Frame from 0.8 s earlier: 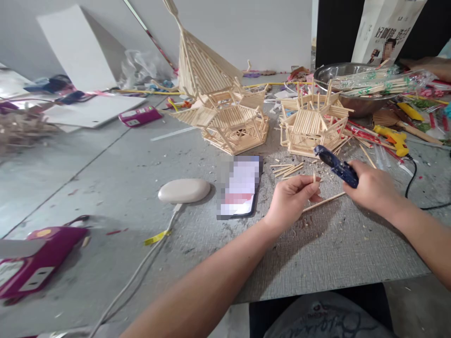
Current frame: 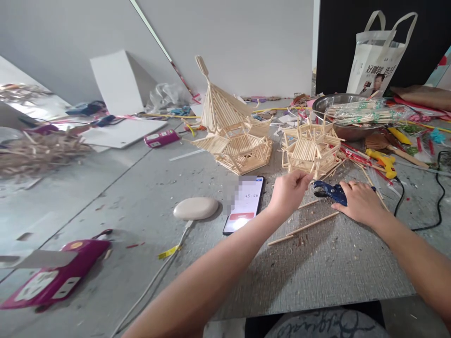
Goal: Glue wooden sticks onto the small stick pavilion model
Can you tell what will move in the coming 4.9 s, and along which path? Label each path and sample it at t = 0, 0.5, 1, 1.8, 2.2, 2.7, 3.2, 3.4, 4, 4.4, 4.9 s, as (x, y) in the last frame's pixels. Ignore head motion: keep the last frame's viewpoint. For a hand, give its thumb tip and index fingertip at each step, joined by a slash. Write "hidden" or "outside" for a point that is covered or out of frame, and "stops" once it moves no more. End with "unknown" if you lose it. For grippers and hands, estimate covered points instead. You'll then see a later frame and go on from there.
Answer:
left hand: (311, 176)/(308, 187) (314, 163)/(308, 169) (315, 163)/(310, 168) (314, 164)/(306, 165) (311, 162)/(306, 158) (309, 161)/(307, 157) (312, 162)/(307, 156) stops
right hand: (333, 204)/(341, 185) (337, 176)/(332, 175) (320, 162)/(313, 159) (316, 160)/(315, 159) (317, 160)/(314, 158) stops

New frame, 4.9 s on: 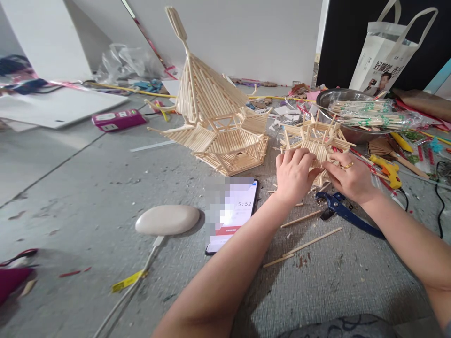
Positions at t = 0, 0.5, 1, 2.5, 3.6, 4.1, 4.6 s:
left hand: (320, 169)/(314, 160) (320, 170)/(315, 160) (320, 169)/(314, 161) (323, 168)/(321, 170) (325, 168)/(326, 175) (322, 166)/(327, 159) (318, 163)/(324, 160)
right hand: (329, 171)/(322, 164) (329, 171)/(323, 164) (329, 168)/(321, 164) (331, 169)/(321, 163) (326, 157)/(332, 155) (329, 153)/(331, 153) (328, 169)/(323, 158)

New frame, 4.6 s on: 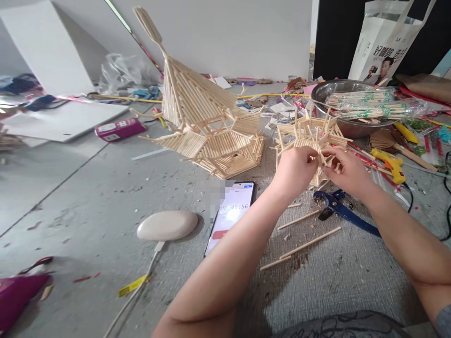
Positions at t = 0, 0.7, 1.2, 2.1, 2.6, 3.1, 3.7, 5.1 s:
right hand: (325, 168)/(319, 156) (319, 166)/(319, 159) (320, 168)/(317, 169) (320, 168)/(321, 158) (319, 166)/(321, 157) (319, 166)/(318, 156) (324, 167)/(317, 163) (319, 152)/(317, 152)

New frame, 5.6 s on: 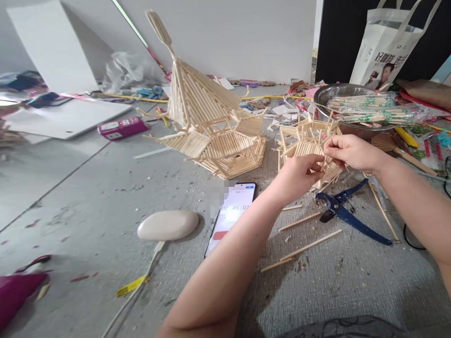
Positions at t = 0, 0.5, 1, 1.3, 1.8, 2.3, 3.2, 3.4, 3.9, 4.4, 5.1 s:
short wooden stick: (325, 158) (324, 157) (323, 159) (324, 159) (325, 158) (325, 157) (322, 155) (322, 155) (322, 155) (329, 148) (336, 199)
left hand: (321, 174)/(326, 161) (316, 172)/(317, 162) (318, 170)/(319, 164) (319, 170)/(321, 167) (317, 174)/(325, 171) (318, 170)/(322, 166) (320, 170)/(320, 162) (321, 170)/(319, 161) (320, 170)/(320, 161) (314, 162)/(320, 161) (332, 208)/(333, 205)
right hand: (320, 152)/(326, 156) (317, 154)/(323, 157) (318, 155)/(321, 155) (318, 155)/(322, 155) (321, 150)/(322, 152) (320, 152)/(321, 152) (320, 154)/(322, 153) (319, 154)/(322, 153) (319, 154)/(323, 153) (329, 147)/(330, 146) (336, 202)/(329, 200)

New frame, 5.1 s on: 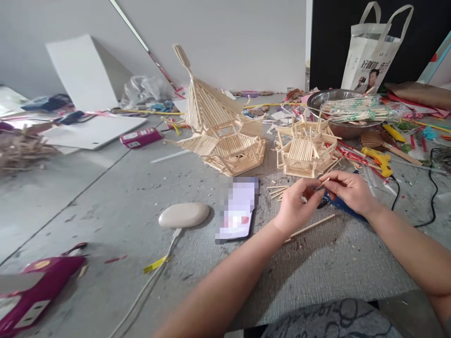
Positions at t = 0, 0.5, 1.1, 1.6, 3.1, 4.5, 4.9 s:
blue-handled cutting pliers: (338, 202) (336, 197) (335, 190) (350, 175) (338, 172) (325, 185) (325, 185)
short wooden stick: (323, 183) (312, 182) (305, 170) (301, 176) (302, 176) hidden hidden
left hand: (320, 191)/(321, 188) (310, 185)/(316, 185) (302, 182)/(306, 173) (301, 179)/(310, 187) (302, 179)/(308, 186) (312, 182)/(313, 194) (313, 182)/(311, 195)
right hand: (322, 184)/(317, 185) (341, 207)/(349, 200) (347, 196)/(341, 189) (354, 192)/(365, 196) (328, 187)/(326, 175) (325, 196)/(319, 180) (325, 195)/(320, 180)

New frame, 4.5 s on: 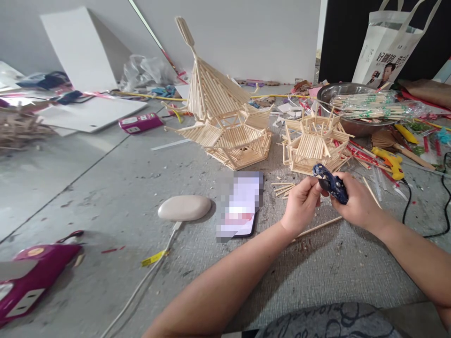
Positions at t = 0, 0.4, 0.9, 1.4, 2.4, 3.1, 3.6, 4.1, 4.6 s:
right hand: (334, 197)/(330, 180) (335, 196)/(330, 180) (336, 196)/(331, 180) (337, 198)/(333, 183) (336, 197)/(335, 188) stops

